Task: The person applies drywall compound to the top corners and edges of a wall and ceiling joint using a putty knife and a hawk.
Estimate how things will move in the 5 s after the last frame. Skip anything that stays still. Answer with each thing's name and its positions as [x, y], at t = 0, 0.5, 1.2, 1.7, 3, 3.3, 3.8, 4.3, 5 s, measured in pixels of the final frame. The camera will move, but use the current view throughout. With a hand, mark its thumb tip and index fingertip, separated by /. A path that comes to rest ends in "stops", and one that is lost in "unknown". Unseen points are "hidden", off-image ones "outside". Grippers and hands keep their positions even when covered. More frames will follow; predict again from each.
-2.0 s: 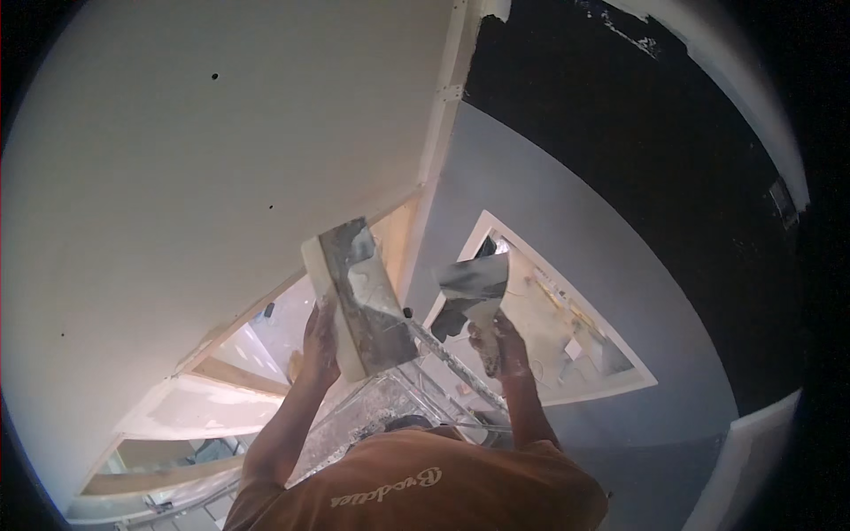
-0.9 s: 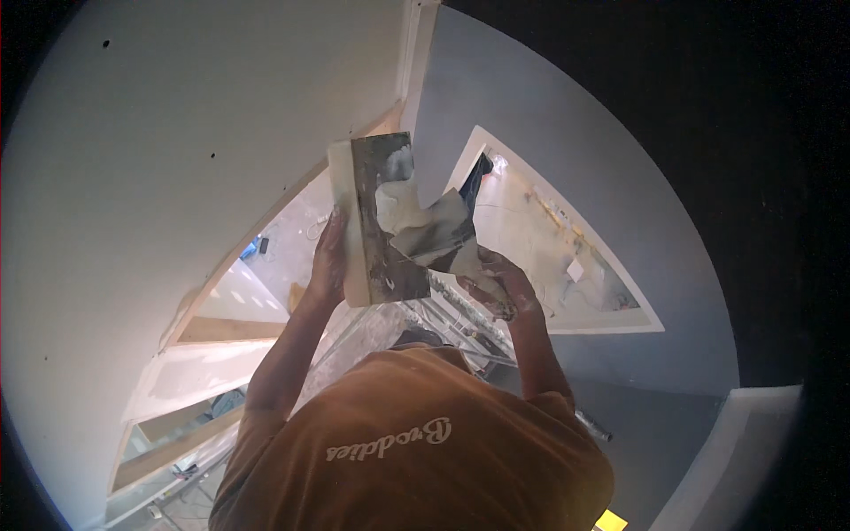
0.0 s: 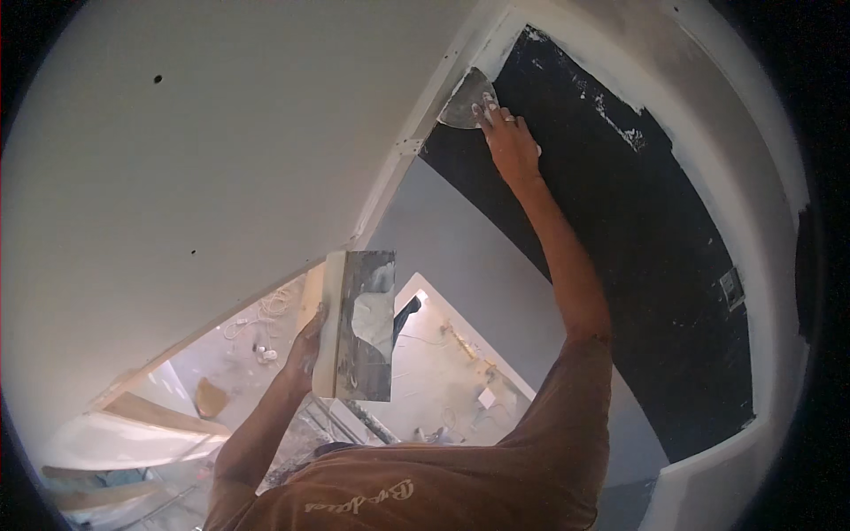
wide rectangular taping blade (hawk): [356, 325] [348, 335] [330, 356] [326, 361] [335, 339] [335, 346] [315, 354] [313, 364] [315, 370]
putty knife: [478, 106] [477, 98] [487, 83] [493, 99] [384, 376] [396, 369] [468, 184] [462, 119] [452, 148]
left hand: [320, 305]/[345, 310] [313, 318]/[336, 318] [295, 340]/[324, 340] [293, 348]/[320, 348] [303, 332]/[311, 319] [303, 329]/[315, 318] [280, 333]/[299, 331] [280, 348]/[300, 344] [281, 355]/[301, 351]
right hand: [494, 130]/[479, 105] [491, 114]/[479, 92] [502, 101]/[491, 77] [507, 125]/[498, 96] [414, 404]/[396, 382] [430, 397]/[403, 380] [472, 226]/[479, 194] [479, 141]/[468, 117] [467, 172]/[457, 148]

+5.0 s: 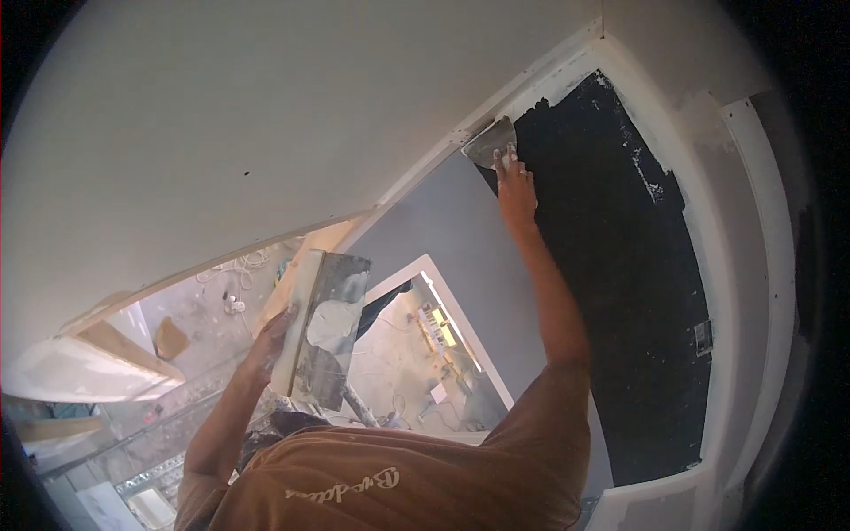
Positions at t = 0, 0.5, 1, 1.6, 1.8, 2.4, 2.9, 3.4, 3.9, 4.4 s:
wide rectangular taping blade (hawk): [321, 329] [323, 337] [320, 301] [330, 307] [332, 312] [345, 321] [341, 316] [337, 298] [337, 315] [318, 335]
putty knife: [497, 149] [495, 147] [444, 307] [361, 358] [358, 361] [400, 319] [391, 333] [376, 363] [387, 344] [482, 176]
left hand: [290, 308]/[308, 307] [293, 318]/[310, 315] [293, 288]/[305, 282] [309, 300]/[306, 281] [315, 319]/[308, 289] [325, 310]/[329, 306] [326, 301]/[332, 299] [324, 293]/[321, 275] [318, 300]/[318, 282] [289, 320]/[299, 307]
right hand: [503, 175]/[501, 151] [497, 171]/[497, 148] [462, 330]/[456, 321] [384, 381]/[373, 366] [374, 387]/[363, 372] [398, 356]/[396, 340] [412, 365]/[404, 338] [399, 388]/[384, 376] [412, 370]/[393, 359] [486, 212]/[493, 183]

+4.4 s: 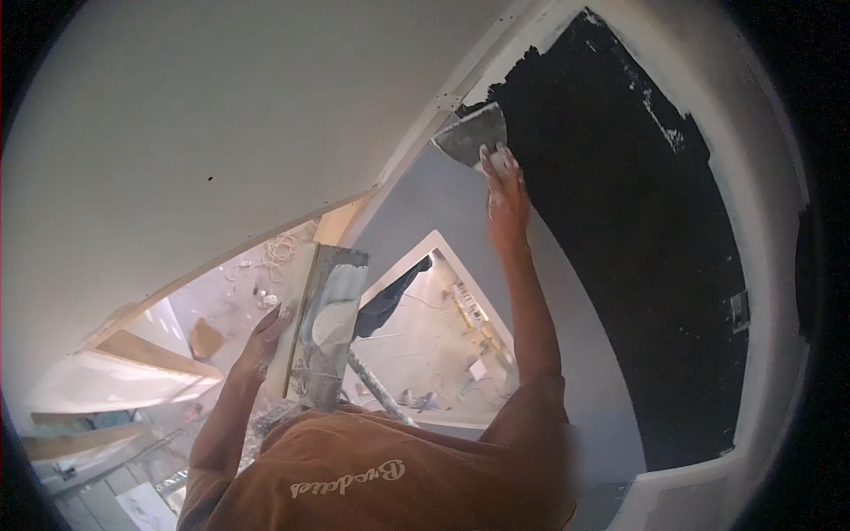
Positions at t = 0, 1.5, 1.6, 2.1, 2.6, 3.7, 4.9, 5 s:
wide rectangular taping blade (hawk): [319, 327] [300, 349] [296, 350] [298, 344] [286, 327] [269, 343] stops
putty knife: [478, 143] [498, 99] [497, 99] [505, 98] [405, 270] [598, 33] [511, 100] [504, 108]
left hand: [286, 313]/[299, 299] [271, 340]/[283, 326] [267, 340]/[279, 327] [266, 335]/[279, 320] [257, 322]/[274, 307] [239, 342]/[256, 335] [234, 335]/[249, 326] [236, 335]/[251, 327]
right hand: [489, 181]/[490, 150] [510, 125]/[502, 100] [509, 124]/[502, 100] [513, 122]/[507, 99] [399, 277]/[398, 241] [572, 33]/[588, 21] [472, 110]/[497, 95] [468, 121]/[496, 103]

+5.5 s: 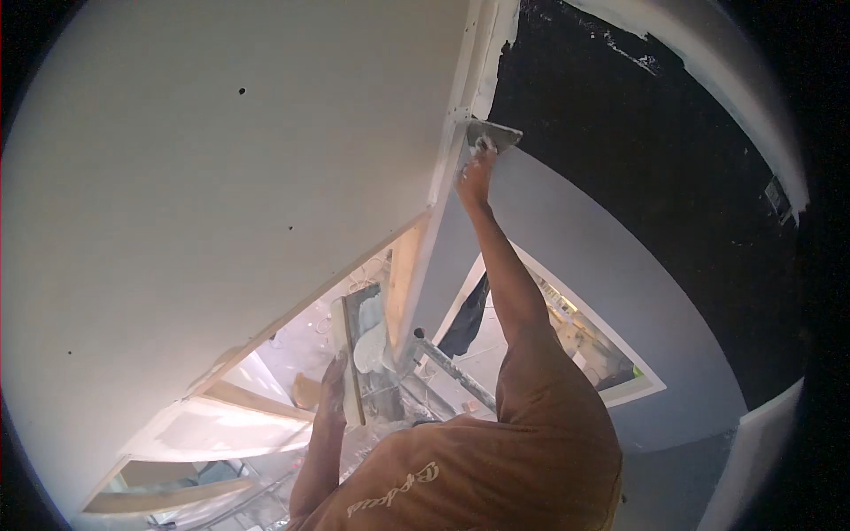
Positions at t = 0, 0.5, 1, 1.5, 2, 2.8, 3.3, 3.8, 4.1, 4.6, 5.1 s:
wide rectangular taping blade (hawk): [367, 356] [365, 338] [351, 325] [364, 328] [393, 350] [389, 338] [378, 305] [388, 318] [374, 315] [335, 346] [353, 347]
putty knife: [489, 139] [405, 356] [480, 337] [416, 373] [427, 343] [445, 336] [462, 338] [446, 326] [460, 278] [427, 210] [461, 179]
left hand: [341, 355]/[355, 347] [338, 336]/[355, 326] [323, 324]/[323, 308] [348, 330]/[340, 313] [376, 357]/[367, 338] [371, 330]/[384, 329] [359, 303]/[362, 289] [366, 315]/[361, 297] [352, 308]/[362, 297] [311, 346]/[325, 332] [329, 351]/[345, 337]
right hand: [464, 162]/[479, 137] [425, 392]/[414, 353] [506, 355]/[497, 344] [439, 390]/[427, 382] [444, 365]/[433, 359] [467, 365]/[456, 338] [487, 358]/[475, 352] [478, 341]/[460, 338] [485, 288]/[471, 286] [427, 214]/[420, 213] [451, 178]/[447, 181]

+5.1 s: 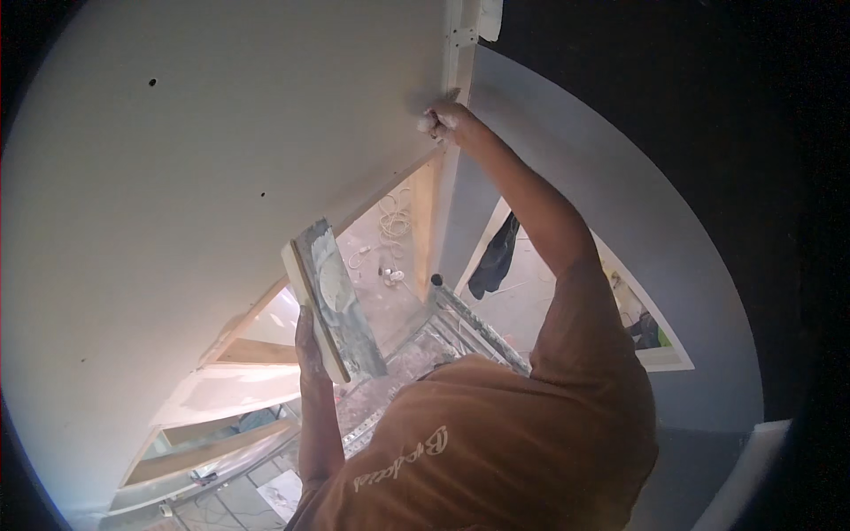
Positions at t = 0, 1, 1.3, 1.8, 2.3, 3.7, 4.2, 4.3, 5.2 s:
wide rectangular taping blade (hawk): [332, 301] [316, 307] [331, 297] [312, 291] [315, 304] [367, 299] [361, 290] [354, 286] [362, 284]
putty knife: [442, 106] [397, 174] [351, 274] [420, 159] [410, 170] [413, 254] [418, 285] [449, 264] [436, 275]
left hand: [306, 309]/[324, 291] [289, 310]/[309, 294] [303, 292]/[323, 276] [287, 298]/[308, 283] [294, 306]/[311, 289] [352, 316]/[334, 292] [328, 286]/[347, 276] [327, 286]/[343, 274] [326, 286]/[335, 266]
right hand: [431, 106]/[427, 110] [391, 189]/[392, 170] [393, 311]/[373, 281] [420, 180]/[424, 160] [406, 182]/[408, 159] [438, 283]/[424, 275] [460, 310]/[434, 284] [470, 297]/[464, 273] [468, 301]/[453, 292]

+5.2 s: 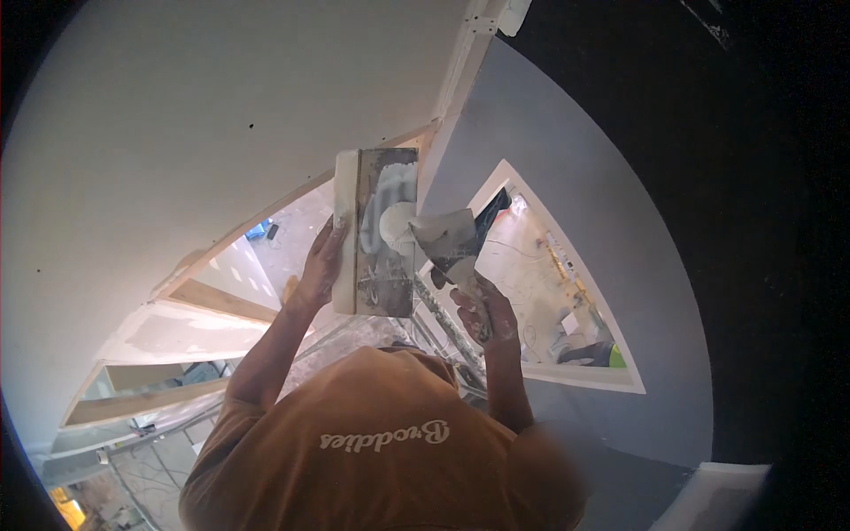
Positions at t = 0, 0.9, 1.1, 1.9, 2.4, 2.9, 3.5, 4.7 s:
wide rectangular taping blade (hawk): [377, 234] [334, 252] [330, 252] [355, 227] [377, 198] [352, 225] [364, 221] [393, 197]
putty knife: [452, 250] [493, 66] [486, 63] [473, 120] [455, 176] [466, 79] [453, 136] [449, 233]
left hand: [341, 224]/[353, 208] [304, 246]/[320, 240] [300, 250]/[317, 244] [331, 221]/[347, 220] [356, 193]/[374, 190] [328, 218]/[347, 217] [341, 214]/[357, 214] [373, 197]/[370, 179]
right hand: [475, 285]/[462, 271] [492, 102]/[503, 73] [489, 95]/[499, 67] [477, 153]/[485, 128] [469, 214]/[473, 182] [466, 111]/[479, 82] [465, 165]/[465, 138] [471, 261]/[455, 253]

